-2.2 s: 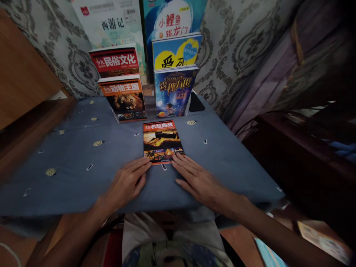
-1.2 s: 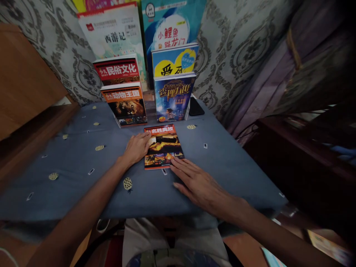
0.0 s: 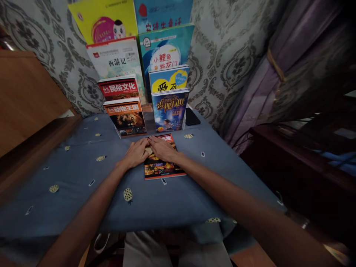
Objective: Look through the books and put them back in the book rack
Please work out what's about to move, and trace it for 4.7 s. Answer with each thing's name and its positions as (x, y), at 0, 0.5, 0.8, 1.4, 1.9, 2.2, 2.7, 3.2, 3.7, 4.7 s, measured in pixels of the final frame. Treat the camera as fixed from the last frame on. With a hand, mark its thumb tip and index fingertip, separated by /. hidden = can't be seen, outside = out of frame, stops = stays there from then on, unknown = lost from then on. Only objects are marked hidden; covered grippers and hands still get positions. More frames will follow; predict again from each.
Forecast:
black paperback book with red title band: (163, 156) (163, 156) (163, 156) (163, 156) (163, 156) (163, 156) (163, 156) (163, 156) (166, 163) (172, 148)
left hand: (146, 151)/(151, 146) (146, 149)/(151, 144) (148, 149)/(151, 144) (160, 141)/(166, 138) (162, 142)/(167, 138) (162, 142)/(167, 138) (162, 142)/(166, 137) (162, 143)/(165, 140) (160, 147)/(156, 148) (153, 140)/(153, 137)
right hand: (152, 146)/(148, 140) (157, 146)/(159, 138) (160, 144)/(161, 138) (163, 144)/(164, 137) (171, 151)/(166, 143) (177, 161)/(170, 152) (186, 188)/(175, 174) (157, 199)/(150, 183) (165, 213)/(161, 186) (196, 143)/(198, 145)

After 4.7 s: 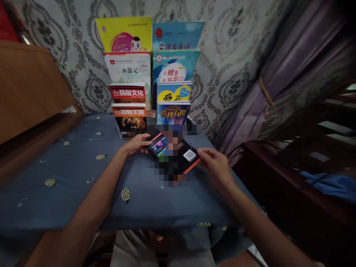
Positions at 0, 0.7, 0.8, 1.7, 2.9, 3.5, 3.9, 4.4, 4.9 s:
black paperback book with red title band: (171, 154) (164, 165) (164, 165) (164, 166) (154, 166) (146, 178) (146, 177) (150, 178) (151, 172)
left hand: (154, 144)/(153, 141) (174, 154)/(176, 151) (174, 155)/(176, 151) (140, 160)/(149, 157) (162, 206)/(179, 194) (146, 163)/(149, 164) (137, 162)/(143, 155) (142, 163)/(144, 160) (143, 152)/(139, 158)
right hand: (194, 151)/(195, 153) (178, 151)/(175, 137) (177, 151)/(174, 139) (175, 152)/(173, 147) (156, 153)/(153, 149) (140, 166)/(134, 158) (149, 168)/(154, 155) (167, 183)/(170, 169) (166, 173)/(174, 154)

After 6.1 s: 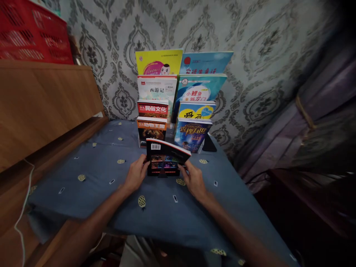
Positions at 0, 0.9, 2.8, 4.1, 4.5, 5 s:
black paperback book with red title band: (165, 159) (153, 126) (154, 130) (154, 131) (154, 131) (152, 132)
left hand: (148, 161)/(149, 163) (141, 126)/(141, 126) (141, 131)/(142, 132) (143, 126)/(151, 117) (142, 125)/(147, 114) (140, 121)/(141, 114)
right hand: (179, 165)/(176, 165) (166, 130)/(163, 131) unknown

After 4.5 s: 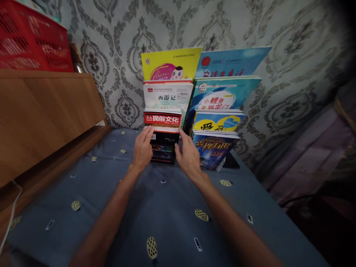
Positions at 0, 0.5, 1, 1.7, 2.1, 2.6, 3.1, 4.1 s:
left hand: (148, 139)/(154, 126) (145, 134)/(146, 125) (145, 135)/(147, 124) (145, 133)/(147, 126) (144, 134)/(147, 125) (145, 136)/(147, 128) (144, 136)/(148, 132) (146, 135)/(148, 132)
right hand: (177, 143)/(177, 129) (177, 138)/(175, 124) (176, 137)/(175, 126) (179, 136)/(177, 127) (179, 136)/(178, 127) (176, 148)/(177, 138) (174, 154)/(175, 145) (172, 146)/(174, 133)

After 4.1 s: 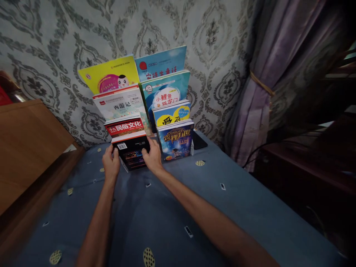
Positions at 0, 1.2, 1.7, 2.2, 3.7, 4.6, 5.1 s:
black paperback book with red title band: (134, 154) (123, 158) (123, 158) (123, 158) (129, 158) stops
left hand: (116, 148)/(118, 144) (86, 153)/(103, 151) unknown

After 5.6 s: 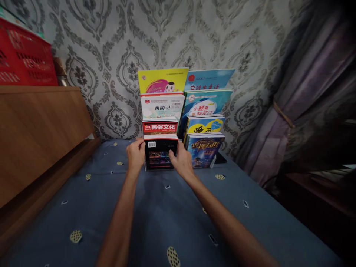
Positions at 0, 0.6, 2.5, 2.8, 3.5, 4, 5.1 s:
left hand: (143, 143)/(147, 142) (144, 140)/(145, 135) (145, 128)/(144, 123) (144, 127)/(144, 125) (145, 129)/(143, 115) (142, 127)/(144, 117) (149, 187)/(149, 183)
right hand: (170, 150)/(173, 141) (171, 147)/(174, 135) (170, 136)/(176, 121) (170, 137)/(176, 121) (173, 134)/(177, 115) (172, 133)/(173, 116) (211, 213)/(202, 206)

